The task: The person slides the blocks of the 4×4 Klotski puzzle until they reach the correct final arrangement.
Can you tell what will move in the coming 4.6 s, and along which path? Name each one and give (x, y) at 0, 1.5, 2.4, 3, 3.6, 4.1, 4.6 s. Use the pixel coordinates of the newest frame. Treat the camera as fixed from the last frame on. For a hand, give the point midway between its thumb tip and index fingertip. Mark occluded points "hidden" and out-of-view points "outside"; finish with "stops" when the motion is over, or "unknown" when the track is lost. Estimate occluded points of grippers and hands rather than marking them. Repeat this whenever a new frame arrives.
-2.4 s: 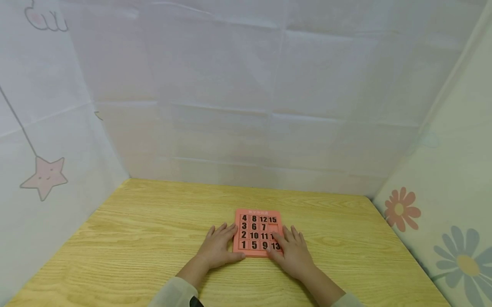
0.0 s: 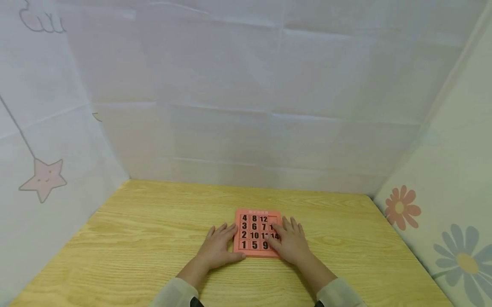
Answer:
right hand: (263, 231) (254, 223) unknown

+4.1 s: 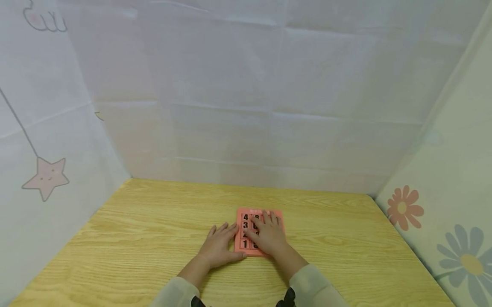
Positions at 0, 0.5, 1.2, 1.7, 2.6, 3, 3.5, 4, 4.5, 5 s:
right hand: (242, 223) (247, 223) (245, 224) (249, 224) (234, 221) stops

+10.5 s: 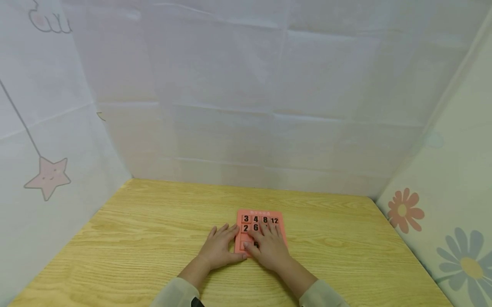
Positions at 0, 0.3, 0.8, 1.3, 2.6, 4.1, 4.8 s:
pink number 5 tile: hidden (256, 246) (256, 246) (256, 246) hidden (249, 246) (246, 246)
right hand: (240, 237) (240, 236) (240, 240) (239, 255) (237, 246) (243, 251) (239, 250)

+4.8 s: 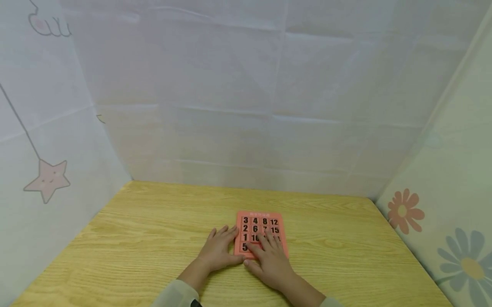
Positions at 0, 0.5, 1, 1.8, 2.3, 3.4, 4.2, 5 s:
pink number 9 tile: hidden hidden (266, 248) (258, 248) stops
pink number 13 tile: hidden hidden (277, 248) hidden hidden (276, 249) (269, 248) (266, 248)
right hand: (239, 252) (250, 252) (260, 253) (252, 254) (249, 253) (270, 252) (263, 254) (263, 248)

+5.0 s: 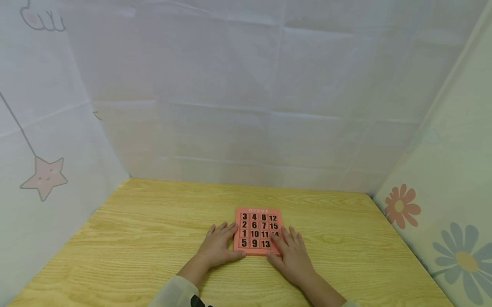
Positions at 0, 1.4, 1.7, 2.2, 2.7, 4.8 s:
right hand: (263, 244) (265, 246) (265, 248) (266, 240) (266, 231) (267, 229)

